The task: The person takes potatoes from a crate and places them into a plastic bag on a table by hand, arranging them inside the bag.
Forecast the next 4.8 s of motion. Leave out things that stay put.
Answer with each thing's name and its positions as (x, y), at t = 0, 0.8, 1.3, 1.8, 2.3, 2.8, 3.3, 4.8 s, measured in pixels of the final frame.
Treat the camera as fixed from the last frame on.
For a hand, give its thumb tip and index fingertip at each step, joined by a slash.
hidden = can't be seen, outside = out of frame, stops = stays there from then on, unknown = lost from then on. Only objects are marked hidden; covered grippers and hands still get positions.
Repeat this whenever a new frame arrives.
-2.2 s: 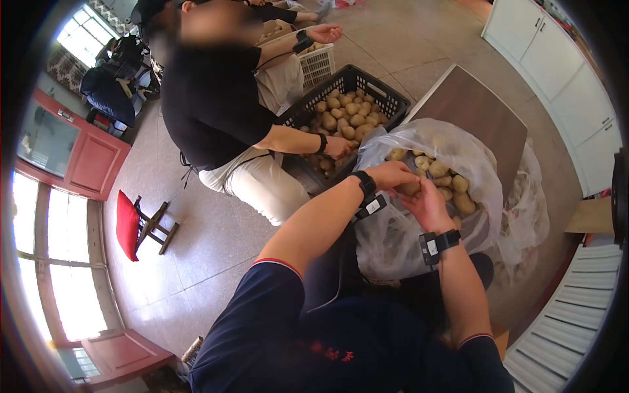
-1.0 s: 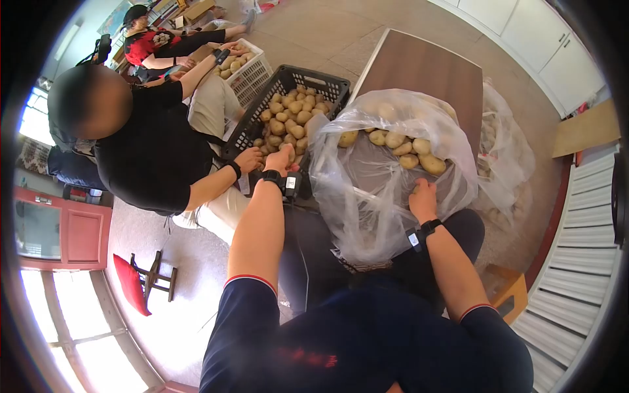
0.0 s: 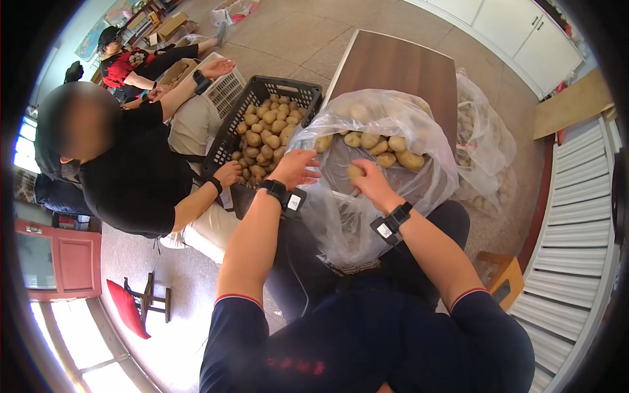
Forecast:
small yellow potato: (355, 173) (298, 155) (271, 162) (263, 164) hidden hidden hidden hidden
small yellow potato: (385, 159) (385, 159) (385, 159) (374, 163) (371, 166) (368, 170) (364, 174) (334, 169)
left hand: (315, 149)/(315, 153) (295, 143)/(299, 148) (264, 153)/(269, 155) (259, 160)/(263, 160) (265, 151)/(267, 153) (284, 148)/(286, 148) (303, 151)/(304, 153) (327, 156)/(325, 161)
right hand: (354, 176)/(353, 163) (374, 159)/(377, 142) (382, 162)/(380, 154) (384, 170)/(382, 163) (381, 172)/(374, 159) (374, 176)/(373, 168) (369, 177)/(372, 169) (334, 175)/(341, 177)

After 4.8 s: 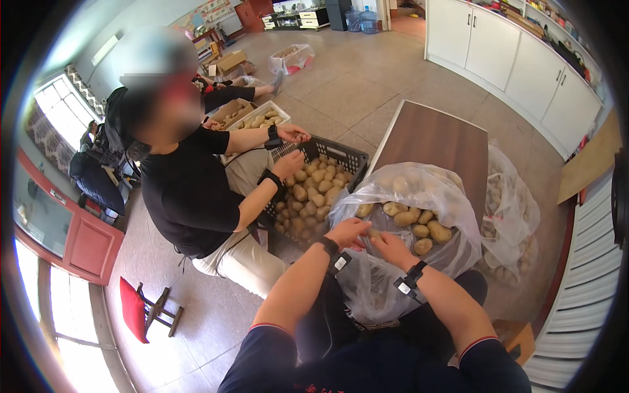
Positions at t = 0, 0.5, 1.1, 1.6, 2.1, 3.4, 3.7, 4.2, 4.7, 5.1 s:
small yellow potato: (374, 234) (346, 221) (312, 220) hidden hidden hidden hidden hidden hidden hidden
yellow potato: (423, 246) (423, 246) (421, 248) (418, 251) (408, 250) (338, 221) (315, 220) (310, 223) hidden hidden
round yellow potato: (421, 231) (421, 231) (421, 231) (421, 231) (421, 231) (421, 231) (416, 233) (413, 247) (404, 252) (385, 245)
left hand: (369, 222)/(366, 225) (345, 218)/(345, 216) (309, 212)/(312, 214) (302, 217)/(304, 217) (322, 214)/(323, 212) (340, 210)/(342, 214) (315, 207)/(318, 214) (310, 213)/(310, 216) (318, 210)/(320, 211) (359, 217)/(357, 220)
right hand: (373, 239)/(378, 242) (394, 239)/(400, 231) (418, 249)/(425, 239) (416, 256)/(420, 244) (404, 254)/(406, 242) (403, 240)/(407, 228) (415, 241)/(417, 225) (412, 252)/(413, 238) (405, 242)/(404, 246) (390, 229)/(385, 245)

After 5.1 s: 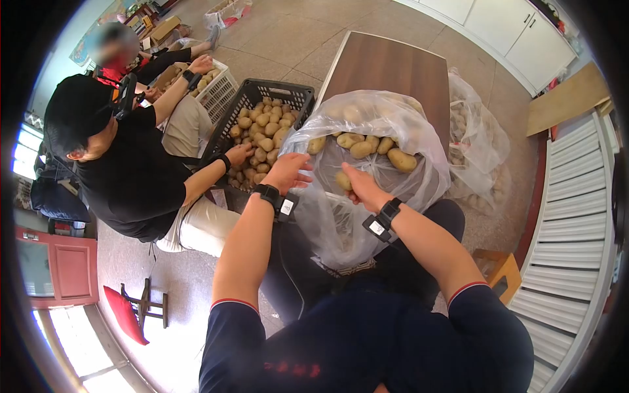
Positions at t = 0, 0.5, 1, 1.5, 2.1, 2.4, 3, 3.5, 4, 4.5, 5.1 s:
round yellow potato: (343, 180) (319, 177) (282, 161) (260, 168) hidden hidden hidden hidden hidden hidden hidden
large oblong potato: (402, 159) (402, 159) (397, 156) (397, 158) (389, 170) (384, 177) (369, 183) (324, 172) (298, 160) (259, 170) (261, 166)
left hand: (308, 153)/(308, 157) (324, 157)/(325, 166) (275, 146)/(282, 152) (253, 159)/(259, 161) (252, 163)/(255, 164) (248, 159)/(253, 154) (290, 157)/(293, 152) (318, 153)/(328, 159) (292, 138)/(301, 146) (252, 151)/(264, 161) (250, 163)/(250, 165)
right hand: (346, 162)/(343, 180) (334, 167)/(333, 174) (391, 164)/(396, 152) (394, 168)/(398, 152) (390, 181)/(394, 160) (385, 188)/(390, 165) (370, 172)/(368, 176) (336, 157)/(329, 169) (365, 167)/(369, 161) (404, 169)/(408, 157) (393, 179)/(396, 169)

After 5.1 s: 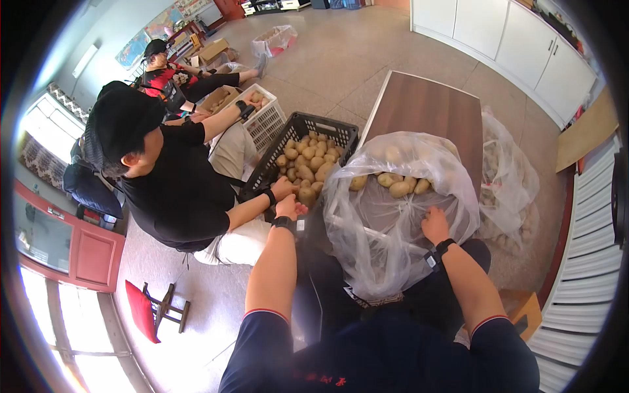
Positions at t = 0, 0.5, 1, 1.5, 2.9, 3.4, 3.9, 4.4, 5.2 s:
tapered brown potato: hidden (400, 209) (354, 203) (318, 190) hidden hidden hidden hidden hidden
left hand: (295, 192)/(295, 195) (333, 184)/(335, 187) (353, 186)/(359, 194) (312, 182)/(316, 182) (339, 186)/(340, 188) (352, 189)/(352, 185) (347, 174)/(346, 169) (351, 178)/(351, 178) (370, 185)/(370, 192)
right hand: (427, 218)/(430, 209) (398, 208)/(397, 202) (362, 193)/(360, 198) (391, 216)/(405, 210) (397, 234)/(401, 235) (435, 165)/(438, 164) (444, 157)/(448, 161) (419, 178)/(424, 160) (387, 196)/(380, 192)

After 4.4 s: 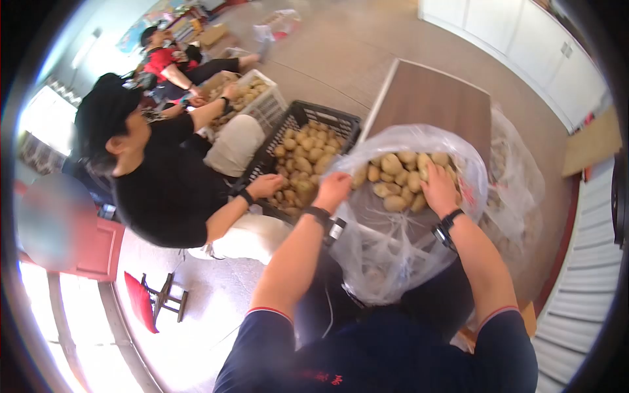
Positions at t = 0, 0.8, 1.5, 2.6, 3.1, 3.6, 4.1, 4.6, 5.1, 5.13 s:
oval yellow potato: hidden (381, 211) (347, 189) (298, 190) hidden hidden hidden hidden hidden hidden
yellow potato: hidden hidden hidden (427, 205) (400, 203) (363, 210) (337, 186) (305, 188) hidden hidden
left hand: (351, 176)/(351, 176) (371, 187)/(370, 193) (345, 179)/(350, 178) (296, 179)/(300, 179) (330, 174)/(332, 175) (367, 190)/(374, 197) (331, 172)/(336, 175) (300, 178)/(302, 177) (296, 180)/(297, 176) (295, 181)/(295, 176)
right hand: (424, 180)/(430, 161) (388, 200)/(381, 194) (384, 205)/(382, 203) (426, 211)/(429, 193) (398, 199)/(400, 195) (370, 196)/(371, 196) (421, 201)/(428, 187) (435, 204)/(444, 187) (433, 212)/(443, 196) (433, 213)/(442, 196)

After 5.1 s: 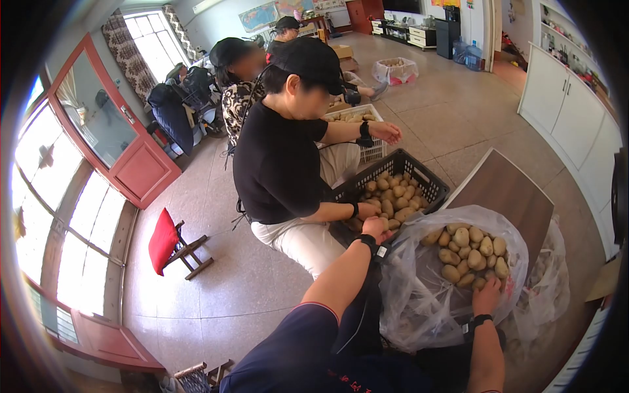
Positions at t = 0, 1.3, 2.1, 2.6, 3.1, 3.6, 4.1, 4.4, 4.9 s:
yellow potato: (480, 284) (445, 272) (421, 243) (385, 222) (378, 226) hidden hidden hidden hidden
oval yellow potato: hidden hidden hidden (448, 275) (448, 278) (443, 285) (450, 280) (449, 272) (432, 267)
left hand: (384, 216)/(385, 212) (411, 227)/(409, 230) (426, 235)/(425, 239) (385, 216)/(388, 216) (373, 218)/(375, 217) (394, 217)/(394, 219) (416, 228)/(414, 230) (426, 235)/(424, 236) (443, 252)/(440, 260)
right hand: (478, 288)/(491, 276) (445, 271)/(447, 264) (443, 270)/(450, 259) (449, 285)/(453, 270) (448, 288)/(454, 276) (448, 292)/(450, 281) (448, 285)/(456, 274) (449, 270)/(447, 273) (444, 258)/(437, 267)

